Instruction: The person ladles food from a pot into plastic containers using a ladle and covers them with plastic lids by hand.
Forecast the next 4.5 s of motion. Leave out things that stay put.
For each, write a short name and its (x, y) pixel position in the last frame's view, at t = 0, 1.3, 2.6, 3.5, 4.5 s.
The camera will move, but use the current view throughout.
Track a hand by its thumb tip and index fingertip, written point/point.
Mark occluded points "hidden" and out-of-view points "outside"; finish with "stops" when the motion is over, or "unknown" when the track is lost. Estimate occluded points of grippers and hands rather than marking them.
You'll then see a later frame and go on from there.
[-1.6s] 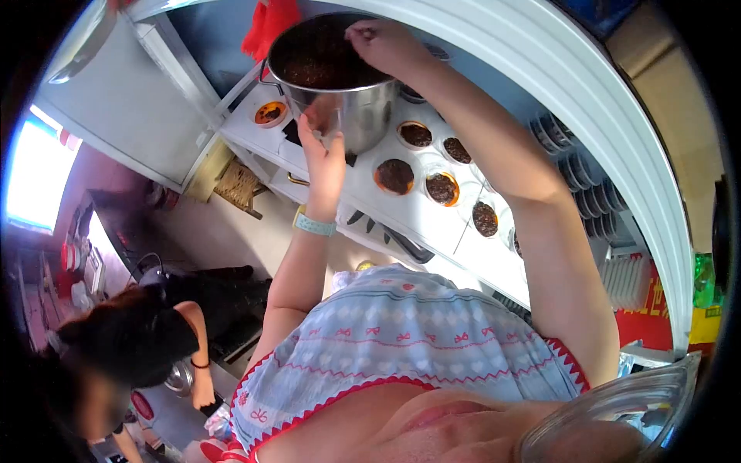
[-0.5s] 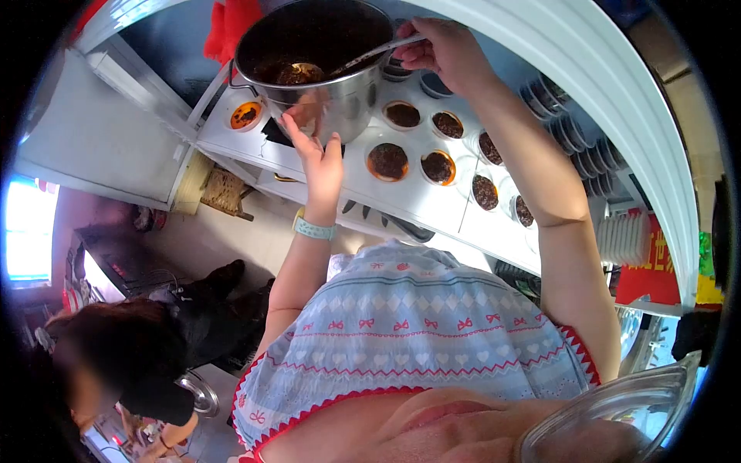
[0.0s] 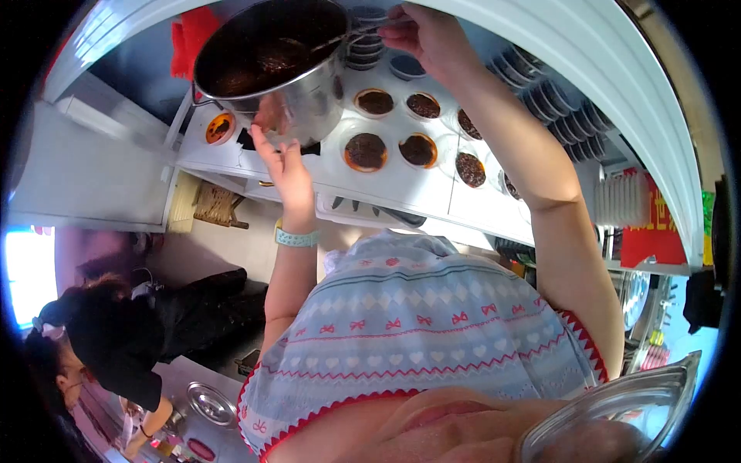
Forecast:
long-handled steel ladle: (330, 43) (566, 133) (579, 192) (583, 189) (584, 186)
left hand: (294, 142)/(256, 126) (436, 174)/(433, 160) (548, 243)/(549, 234) (548, 227)/(549, 225) (534, 234)/(534, 231)
right hand: (406, 12)/(393, 22) (617, 160)/(607, 157) (575, 221)/(578, 213) (579, 216)/(581, 209) (607, 214)/(599, 206)

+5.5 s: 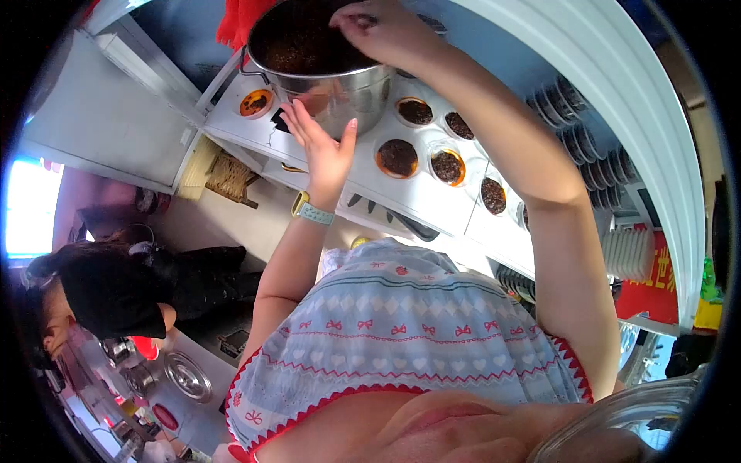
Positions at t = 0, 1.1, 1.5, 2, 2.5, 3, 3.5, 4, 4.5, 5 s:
long-handled steel ladle: (357, 23) (384, 48) (394, 47) (400, 46) (413, 39) (456, 46) (588, 249) (573, 282) stops
left hand: (356, 125)/(295, 101) (350, 123)/(297, 103) (349, 124)/(297, 103) (351, 126)/(298, 102) (353, 133)/(300, 108) (362, 171)/(344, 151) (495, 242)/(499, 241) (551, 273)/(558, 267) (554, 263)/(557, 258) (555, 262)/(556, 258)
right hand: (343, 18)/(345, 22) (460, 25)/(443, 33) (470, 30)/(453, 38) (480, 31)/(464, 38) (490, 33)/(475, 40) (570, 74)/(558, 76) (613, 284)/(607, 279) (568, 307)/(569, 301) (560, 310)/(564, 305) (560, 309)/(563, 302)

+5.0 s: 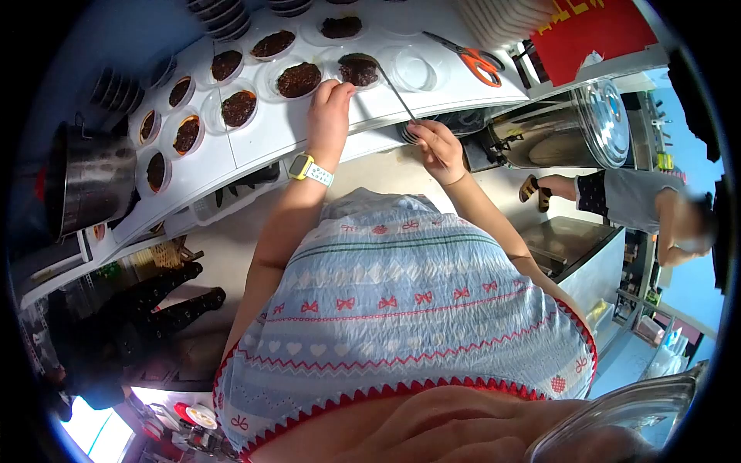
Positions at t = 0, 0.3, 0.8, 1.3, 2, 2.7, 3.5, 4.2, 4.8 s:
long-handled steel ladle: (395, 93) (395, 91) (393, 93) (396, 87) (352, 66) (319, 106) (403, 21) (427, 39) (433, 33)
left hand: (353, 93)/(351, 88) (352, 94)/(350, 89) (350, 96)/(349, 91) (350, 96)/(348, 90) (297, 123)/(281, 108) (302, 119)/(284, 100) (300, 127)/(288, 108) (301, 134)/(293, 110) (283, 145)/(279, 122)
right hand: (418, 136)/(410, 126) (418, 136)/(410, 126) (413, 136)/(405, 127) (418, 132)/(411, 124) (403, 87)/(389, 84) (350, 132)/(338, 124) (466, 37)/(449, 32) (441, 68)/(436, 57) (448, 57)/(444, 49)

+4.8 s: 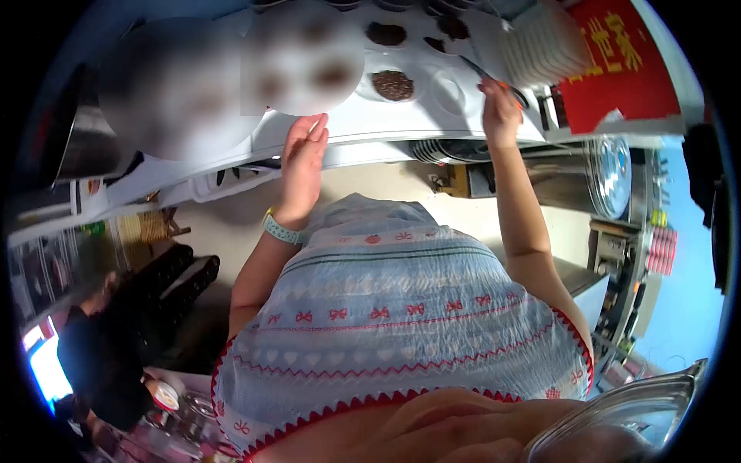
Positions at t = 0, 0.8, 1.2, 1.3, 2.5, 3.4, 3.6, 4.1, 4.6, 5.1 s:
long-handled steel ladle: (477, 63) outside (59, 111) (49, 119) (69, 124) (80, 94) (66, 99) (72, 93) (67, 82) outside
left hand: (312, 138)/(312, 114) (148, 207)/(152, 203) (95, 188)/(76, 196) (92, 181)/(72, 193) unknown
right hand: (486, 88)/(483, 80) (408, 20)/(390, 14) (68, 77)/(72, 82) (48, 110)/(53, 111) (70, 77)/(74, 86) (88, 53)/(91, 62) (77, 46)/(74, 60) (77, 50)/(77, 62) unknown

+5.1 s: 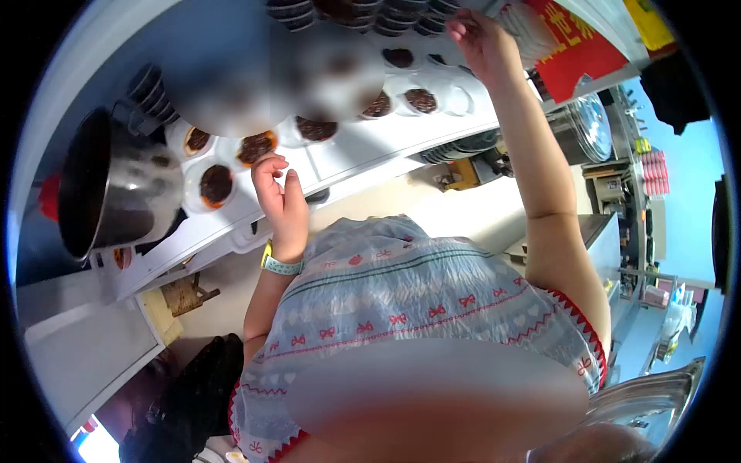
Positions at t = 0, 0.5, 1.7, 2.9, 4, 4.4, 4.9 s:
long-handled steel ladle: (394, 20) (481, 61) (475, 71) (481, 60) (78, 172) (75, 223) (73, 216)
left hand: (292, 174)/(285, 166) (388, 166)/(386, 155) (391, 175)/(391, 163) (380, 175)/(378, 164) (162, 269)/(139, 270) (158, 251)/(129, 249) (158, 247)/(130, 245)
right hand: (476, 11)/(459, 14) (494, 84)/(492, 78) (482, 95)/(478, 86) (506, 75)/(496, 71) (66, 183)/(70, 178) (75, 234)/(74, 229) (61, 186)/(73, 192)

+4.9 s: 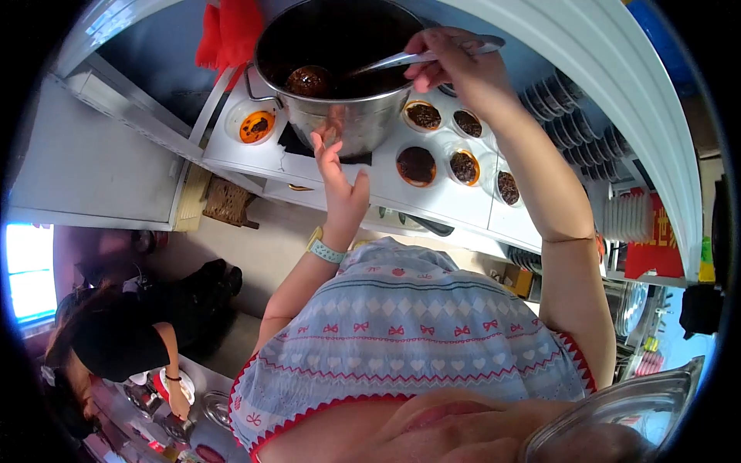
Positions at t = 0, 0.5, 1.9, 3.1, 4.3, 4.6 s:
long-handled steel ladle: (380, 64) (406, 64) (611, 236) (599, 263) (596, 255) (599, 256)
left hand: (359, 170)/(342, 142) (363, 170)/(344, 143) (525, 249)/(532, 246) (575, 268)/(590, 254) (574, 266)/(586, 245) (574, 266)/(586, 244)
right hand: (426, 37)/(409, 52) (480, 48)/(462, 53) (631, 275)/(626, 268) (585, 286)/(590, 281) stops

